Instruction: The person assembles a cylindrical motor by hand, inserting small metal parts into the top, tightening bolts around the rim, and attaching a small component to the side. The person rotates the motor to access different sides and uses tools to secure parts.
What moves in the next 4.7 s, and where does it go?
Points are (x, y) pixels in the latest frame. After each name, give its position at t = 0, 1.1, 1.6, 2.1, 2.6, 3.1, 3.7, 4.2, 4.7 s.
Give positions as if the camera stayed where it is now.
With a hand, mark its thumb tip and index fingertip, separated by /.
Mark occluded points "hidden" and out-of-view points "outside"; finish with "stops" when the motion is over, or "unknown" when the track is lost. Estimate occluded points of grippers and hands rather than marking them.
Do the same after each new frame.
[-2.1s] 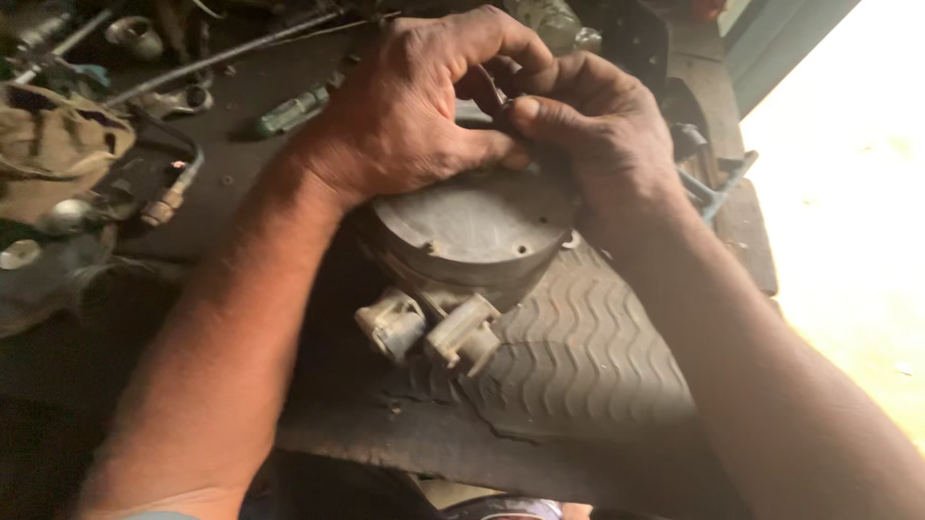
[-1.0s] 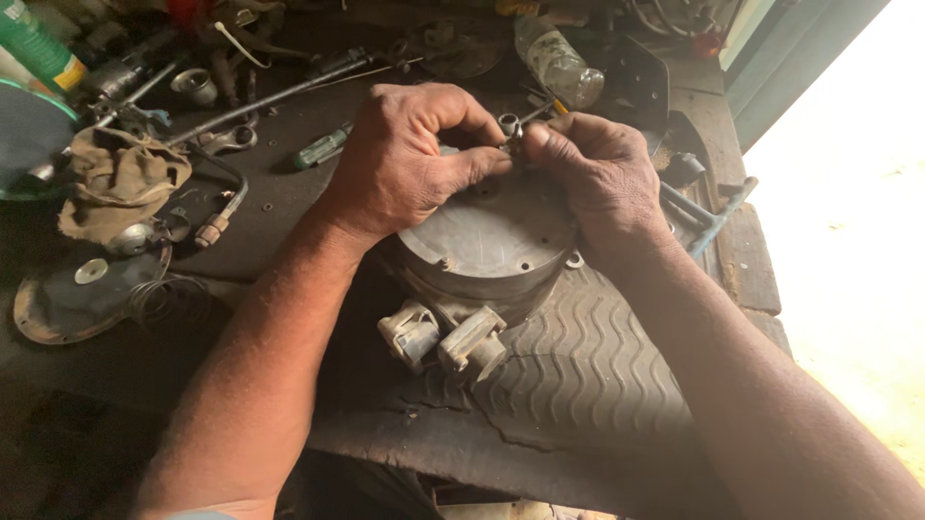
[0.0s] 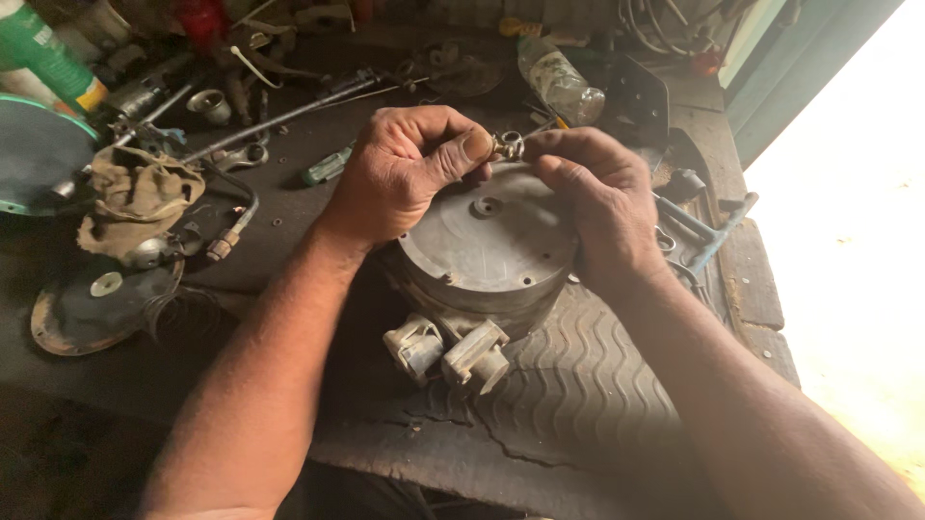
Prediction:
cylindrical metal motor housing: (483, 260) (483, 260) (483, 260) (483, 260) (483, 260) (487, 223) (486, 239) (483, 262) (477, 263)
small metal nut: (499, 144) (509, 182) (510, 185) (515, 195) (447, 123) (457, 149) (461, 153) (481, 174) (473, 173)
left hand: (486, 142)/(493, 158) (504, 193)/(495, 176) (509, 184)/(496, 184) (504, 197)/(488, 201) (446, 111)/(450, 122) (454, 135)/(459, 173) (460, 153)/(490, 176) (477, 176)/(496, 202) (473, 175)/(463, 165)
right hand: (546, 161)/(535, 143) (516, 192)/(518, 184) (514, 196)/(520, 179) (523, 211)/(524, 193) (616, 296)/(614, 281) (591, 317)/(572, 282) (547, 342)/(584, 234) (551, 338)/(583, 259) (550, 345)/(592, 256)

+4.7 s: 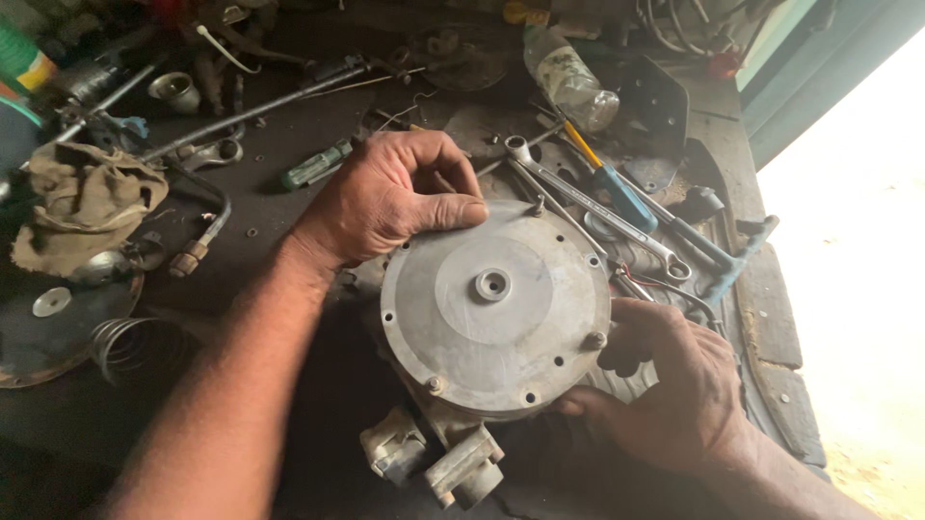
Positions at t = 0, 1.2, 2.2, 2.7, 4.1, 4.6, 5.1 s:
cylindrical metal motor housing: (488, 325) (490, 326) (496, 323) (492, 318) (501, 310) stops
clear plastic bottle: (568, 78) (568, 78) (568, 78) (568, 78) (571, 81) (519, 25) (553, 71)
left hand: (484, 212)/(472, 197) (478, 205)/(475, 193) (480, 217)/(492, 198) (459, 197)/(479, 178) (380, 165)/(366, 130) stops
right hand: (563, 402)/(615, 305) (565, 391)/(614, 300) (570, 392)/(615, 300) (572, 385)/(616, 297) (630, 129)/(635, 102) (553, 60)/(565, 31) (584, 112)/(596, 104)

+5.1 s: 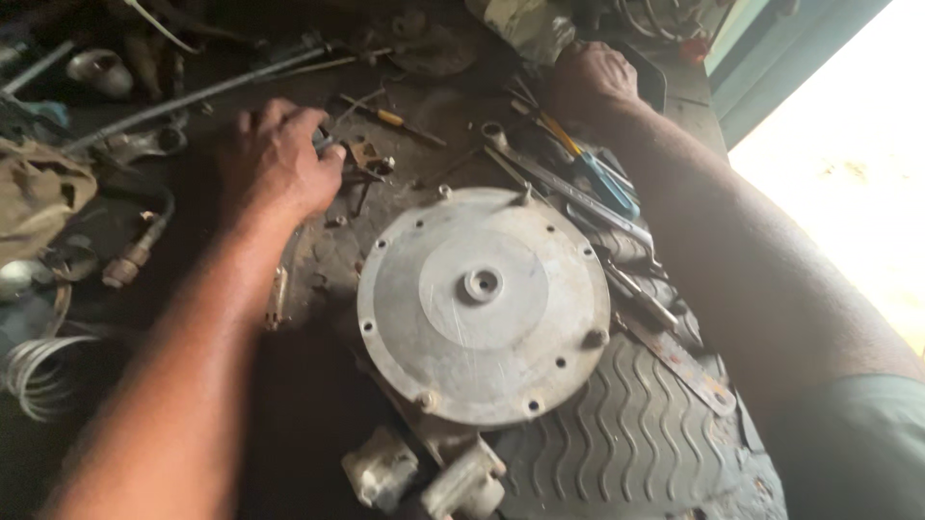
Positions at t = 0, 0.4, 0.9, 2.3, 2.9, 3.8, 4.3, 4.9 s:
cylindrical metal motor housing: (478, 321) (478, 321) (478, 321) (478, 321) (478, 321) (478, 321) (465, 338) (464, 331)
long metal bolt: hidden hidden (547, 114) (517, 185) (570, 159) (621, 153) (607, 239) (580, 244)
left hand: (340, 153)/(320, 115) (342, 142)/(318, 102) (483, 118)/(497, 88) (489, 157)/(452, 166) (511, 205)/(484, 187) (513, 219)/(483, 201) (512, 213)/(485, 198) (504, 209)/(479, 197)
right hand: (559, 93)/(571, 85) (671, 25)/(652, 33) (560, 172)/(573, 164) (572, 188)/(581, 185) (621, 156)/(613, 137) (670, 156)/(701, 91) (634, 213)/(682, 138) (610, 212)/(616, 159)

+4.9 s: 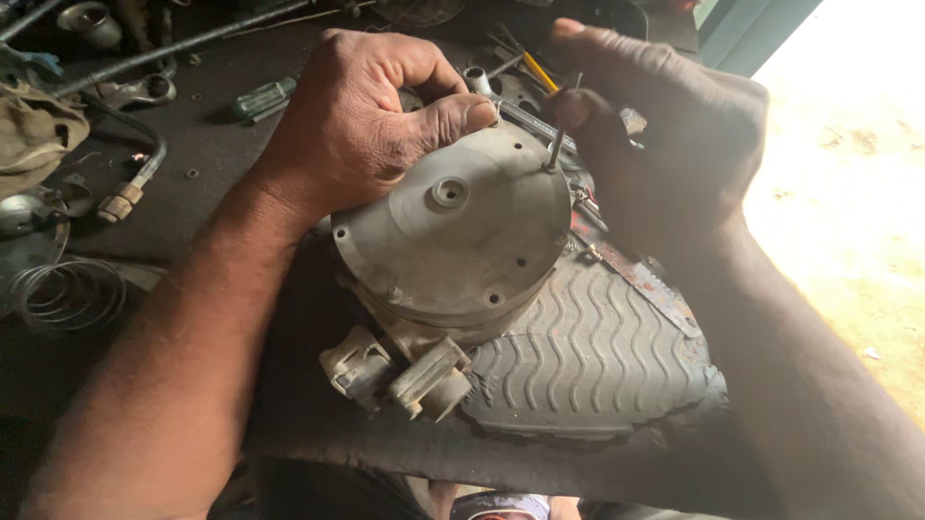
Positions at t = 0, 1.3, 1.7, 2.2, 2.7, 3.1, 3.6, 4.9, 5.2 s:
cylindrical metal motor housing: (451, 243) (454, 254) (460, 254) (434, 251) (425, 289) (260, 239) (305, 254) (307, 239) (311, 236)
left hand: (486, 115)/(462, 109) (486, 172)/(535, 82) (537, 235)/(559, 157) (585, 258)/(546, 145) (428, 230)/(431, 121) (109, 183)/(120, 35) (123, 212)/(154, 98) (156, 207)/(181, 120) (157, 203)/(178, 114)
right hand: (585, 106)/(589, 51) (584, 166)/(577, 144) (579, 120)/(572, 101) (600, 88)/(591, 88) (577, 173)/(573, 158) (497, 201)/(488, 182) (472, 186)/(466, 160) (454, 194)/(452, 172) (452, 195)/(447, 168)

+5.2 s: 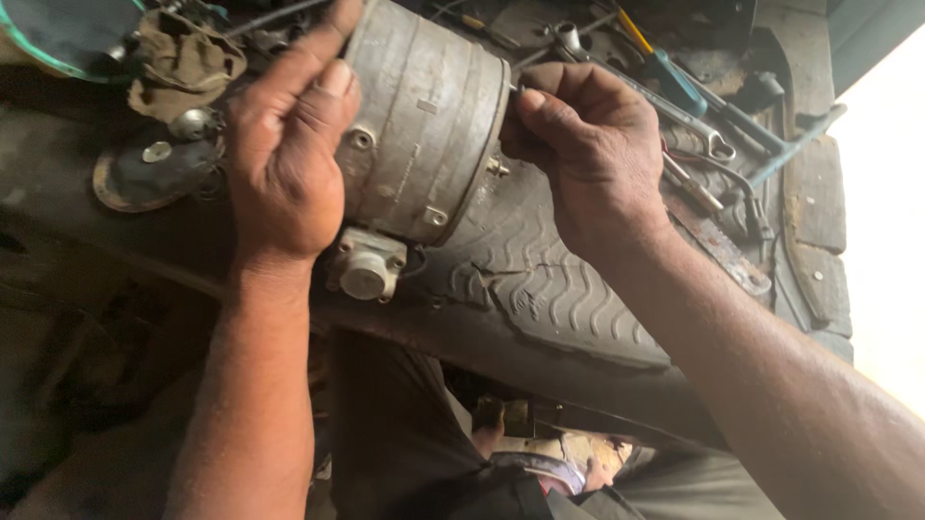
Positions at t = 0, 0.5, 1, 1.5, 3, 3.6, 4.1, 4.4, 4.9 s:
cylindrical metal motor housing: (422, 127) (418, 127) (438, 132) (450, 109) (527, 55) (525, 53) (521, 54) (526, 60) (526, 66)
left hand: (338, 71)/(357, 17) (336, 67)/outside (364, 66)/outside (430, 37)/outside outside outside outside outside unknown
right hand: (531, 100)/(531, 85) (533, 89)/(528, 88) (546, 60)/(513, 115) (568, 28)/(531, 101) outside (650, 7)/outside outside outside outside

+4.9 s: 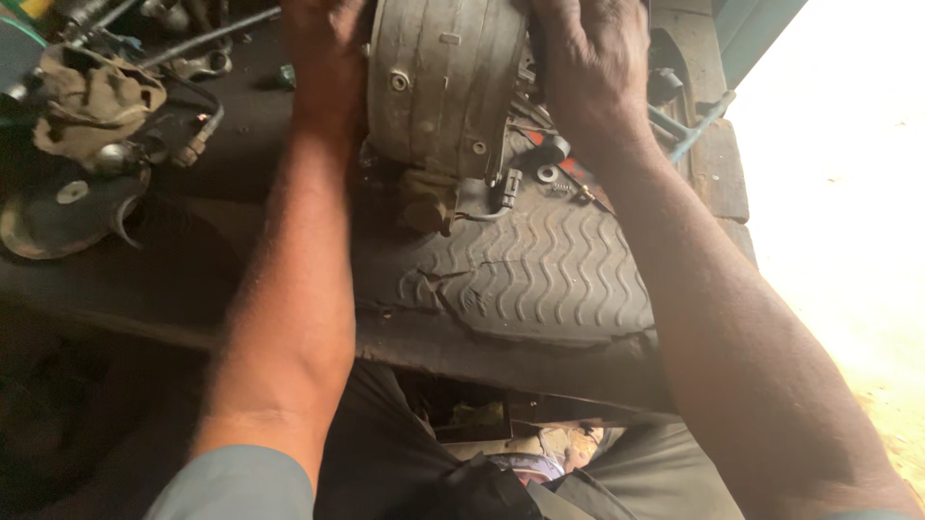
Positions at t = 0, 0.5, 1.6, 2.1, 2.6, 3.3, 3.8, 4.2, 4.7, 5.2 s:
cylindrical metal motor housing: (441, 84) (441, 82) (453, 75) (420, 69) (445, 68) (458, 73) (434, 78) (434, 77) (439, 80) (441, 82)
right hand: outside outside/(544, 18) (537, 140)/(561, 121) (580, 89)/(599, 76) outside outside (506, 10)/outside (502, 3)/outside (511, 2)/outside (508, 14)/outside

